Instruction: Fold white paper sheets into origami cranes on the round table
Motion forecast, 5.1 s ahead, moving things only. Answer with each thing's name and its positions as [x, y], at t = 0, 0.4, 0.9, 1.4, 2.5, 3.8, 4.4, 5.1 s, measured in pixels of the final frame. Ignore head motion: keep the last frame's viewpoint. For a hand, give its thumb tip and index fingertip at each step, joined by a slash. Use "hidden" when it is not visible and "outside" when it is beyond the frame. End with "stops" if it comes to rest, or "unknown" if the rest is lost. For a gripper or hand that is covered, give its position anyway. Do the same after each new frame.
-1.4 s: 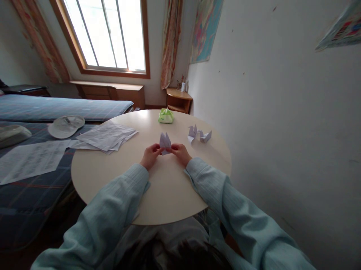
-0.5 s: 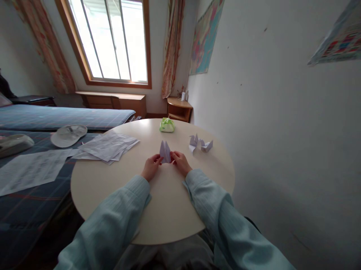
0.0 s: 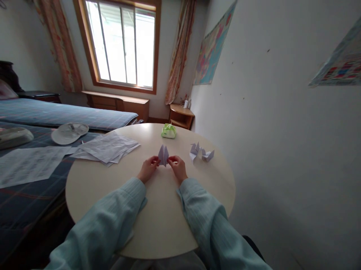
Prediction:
left hand: [161, 161]/[161, 160] [162, 160]/[162, 160] [162, 160]/[161, 157] [161, 160]/[162, 157] [160, 158]/[160, 156] [158, 157]/[157, 154] [159, 159]/[160, 157] [157, 159]/[159, 158]

